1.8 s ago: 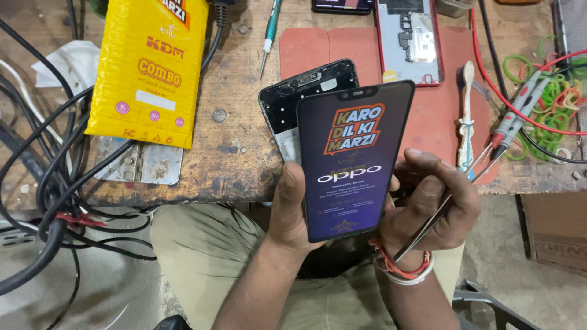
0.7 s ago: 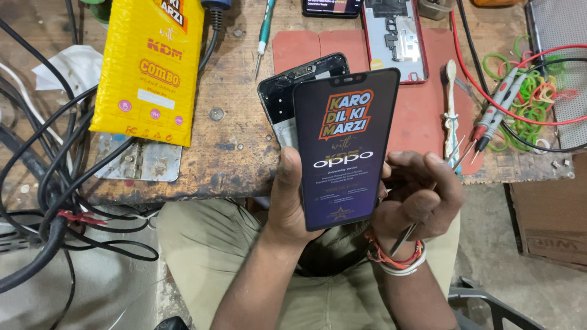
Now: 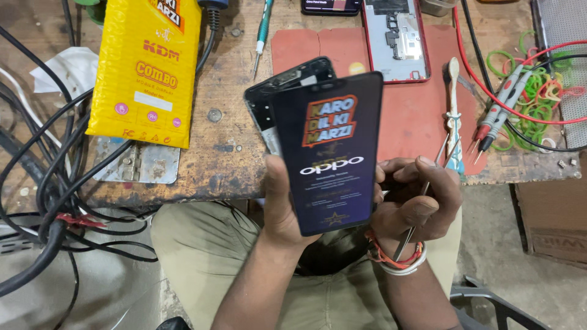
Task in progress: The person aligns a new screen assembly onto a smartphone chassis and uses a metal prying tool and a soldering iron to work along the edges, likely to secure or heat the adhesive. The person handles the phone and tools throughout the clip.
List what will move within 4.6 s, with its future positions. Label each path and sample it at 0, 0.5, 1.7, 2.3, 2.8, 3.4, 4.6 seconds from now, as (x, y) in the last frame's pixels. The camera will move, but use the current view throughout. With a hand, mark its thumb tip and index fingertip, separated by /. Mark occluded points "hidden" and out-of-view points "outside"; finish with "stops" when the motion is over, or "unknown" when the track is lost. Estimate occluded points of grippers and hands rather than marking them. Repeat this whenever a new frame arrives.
replacement phone screen with printed film: (329, 157) (291, 149) (320, 177) (340, 170) (327, 162) (315, 156) (325, 157)
black and silver phone chassis: (267, 119) (254, 76) (252, 178) (285, 165) (265, 145) (248, 138) (262, 136)
metal tweezers: (420, 202) (420, 201) (427, 201) (447, 210) (464, 185) (410, 211) (409, 204)
left hand: (260, 164)/(351, 152) (224, 170)/(325, 142) (309, 243)/(263, 169) (325, 227)/(297, 159) (302, 210)/(321, 136) (271, 195)/(332, 143) (286, 194)/(337, 138)
right hand: (426, 209)/(429, 161) (423, 210)/(425, 164) (414, 224)/(403, 178) (364, 254)/(424, 193) (429, 192)/(450, 171) (330, 226)/(383, 178) (316, 231)/(399, 139)

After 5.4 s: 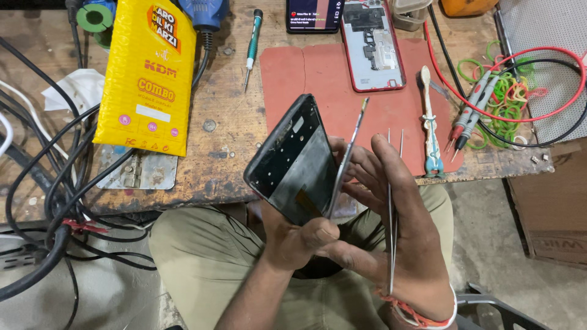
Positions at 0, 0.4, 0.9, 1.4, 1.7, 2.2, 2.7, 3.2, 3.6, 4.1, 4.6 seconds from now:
replacement phone screen with printed film: (345, 165) (368, 187) (395, 190) (400, 190) (394, 184) (383, 155) (357, 157) (364, 157) (371, 161) (312, 160) (263, 132)
black and silver phone chassis: (295, 167) (260, 177) (232, 182) (250, 187) (251, 178) (260, 167) (287, 163) (312, 161) (331, 174) (268, 170) (221, 149)
metal tweezers: (393, 213) (388, 258) (385, 257) (389, 256) (391, 254) (396, 222) (391, 208) (398, 213) (402, 220) (415, 205) (416, 185)
left hand: (332, 230)/(323, 163) (240, 262)/(296, 140) (205, 257)/(258, 135) (241, 261)/(265, 143) (255, 249)/(268, 141) (259, 219)/(271, 139) (285, 208)/(288, 142) (325, 219)/(307, 155) (346, 236)/(322, 167) (286, 203)/(314, 149) (222, 151)/(277, 121)
right hand: (321, 252)/(378, 137) (312, 250)/(388, 143) (320, 243)/(407, 135) (326, 242)/(412, 135) (327, 240)/(374, 139) (335, 231)/(380, 138) (325, 242)/(393, 129) (327, 240)/(398, 131) (335, 247)/(403, 135) (375, 234)/(416, 136) (460, 217)/(425, 158)

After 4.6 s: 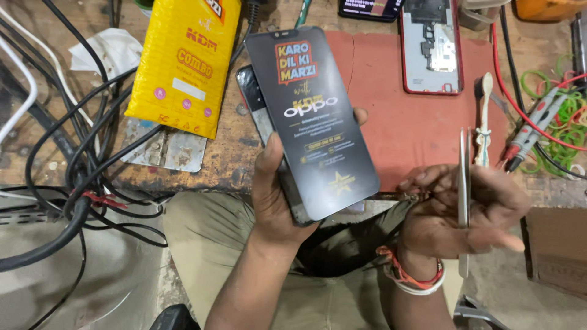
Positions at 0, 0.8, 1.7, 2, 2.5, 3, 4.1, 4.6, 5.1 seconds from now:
replacement phone screen with printed film: (315, 121) (320, 94) (302, 89) (300, 89) (299, 89) (297, 89) (298, 87) (302, 94) (309, 102)
black and silver phone chassis: (265, 133) (270, 104) (256, 107) (254, 106) (252, 104) (249, 102) (247, 101) (251, 106) (251, 112)
metal tweezers: (464, 202) (388, 229) (364, 232) (361, 232) (362, 239) (364, 232) (357, 236) (359, 247) (360, 258)
left hand: (269, 137)/(328, 109) (277, 110)/(330, 87) (267, 120)/(311, 89) (265, 118)/(308, 91) (266, 118)/(309, 91) (260, 114)/(307, 90) (261, 117)/(308, 88) (263, 126)/(310, 92) (270, 140)/(319, 95)
right hand: (515, 247)/(476, 173) (371, 213)/(387, 202) (341, 205)/(354, 196) (338, 210)/(352, 199) (335, 200)/(345, 197) (335, 191)/(346, 190) (323, 208)/(331, 189) (318, 220)/(330, 194) (321, 227)/(331, 202)

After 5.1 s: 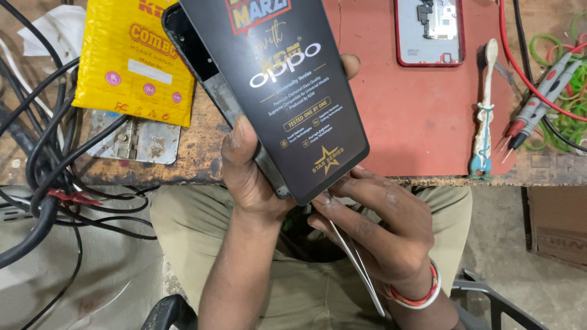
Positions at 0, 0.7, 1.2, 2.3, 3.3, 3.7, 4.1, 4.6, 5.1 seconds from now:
replacement phone screen with printed film: (288, 78) (247, 61) (266, 66) (272, 66) (271, 67) (272, 65) (253, 67) (232, 71) (237, 70)
black and silver phone chassis: (218, 94) (160, 50) (178, 64) (187, 71) (187, 74) (194, 77) (206, 118) (212, 145) (217, 142)
metal tweezers: (352, 257) (354, 255) (360, 256) (354, 256) (356, 258) (357, 255) (406, 220) (415, 216) (446, 183)
left hand: (241, 130)/(303, 68) (215, 137)/(260, 68) (229, 134)/(276, 59) (239, 136)/(288, 50) (236, 136)/(287, 53) (238, 134)/(290, 53) (245, 148)/(279, 50) (277, 159)/(247, 57) (286, 158)/(253, 57)
right hand: (310, 221)/(320, 196) (312, 224)/(322, 201) (315, 227)/(330, 202) (313, 227)/(324, 200) (314, 225)/(323, 199) (315, 222)/(324, 198) (355, 194)/(371, 175) (351, 199)/(367, 180) (404, 185)/(398, 180)

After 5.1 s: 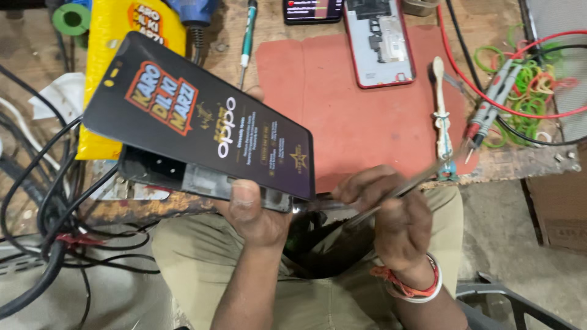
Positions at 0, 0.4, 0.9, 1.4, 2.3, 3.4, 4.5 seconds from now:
replacement phone screen with printed film: (209, 124) (203, 120) (197, 128) (174, 149) (192, 149) (196, 136) (196, 143)
black and silver phone chassis: (200, 180) (196, 181) (192, 188) (181, 211) (195, 212) (202, 200) (204, 209)
metal tweezers: (404, 188) (382, 144) (374, 133) (370, 125) (406, 214) (382, 174) (380, 187)
left hand: (251, 185)/(225, 110) (249, 185)/(235, 111) (233, 187)/(228, 111) (218, 203)/(212, 123) (246, 206)/(220, 127) (248, 196)/(185, 139) (254, 205)/(194, 141)
right hand: (368, 195)/(364, 192) (376, 161)/(399, 135) (376, 162)/(399, 137) (392, 153)/(397, 145) (333, 218)/(330, 205) (319, 204)/(337, 180) (320, 216)/(334, 192)

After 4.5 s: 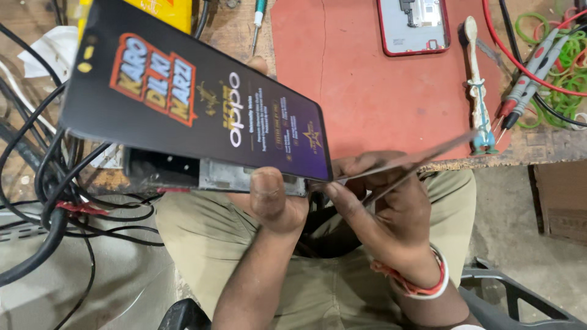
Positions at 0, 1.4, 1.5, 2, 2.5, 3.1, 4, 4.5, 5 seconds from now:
replacement phone screen with printed film: (205, 99) (197, 98) (198, 98) (209, 92) (207, 87) (194, 94) (206, 84) (219, 78) (223, 76)
black and silver phone chassis: (213, 175) (205, 168) (210, 170) (216, 160) (212, 152) (186, 151) (187, 136) (192, 123) (198, 122)
metal tweezers: (405, 161) (397, 124) (405, 152) (404, 125) (401, 130) (442, 139) (418, 123) (417, 130) (420, 134)
left hand: (271, 173)/(201, 98) (266, 169)/(230, 99) (262, 171)/(224, 100) (265, 167)/(244, 112) (260, 162)/(232, 113) (231, 161)/(246, 98) (217, 146)/(251, 98) (224, 136)/(246, 86) (229, 139)/(251, 86)
right hand: (335, 189)/(353, 165) (329, 161)/(352, 140) (326, 181)/(348, 157) (333, 161)/(357, 139) (330, 156)/(352, 136) (355, 148)/(387, 132) (337, 141)/(367, 127) (337, 138)/(364, 124) (335, 140)/(365, 130)

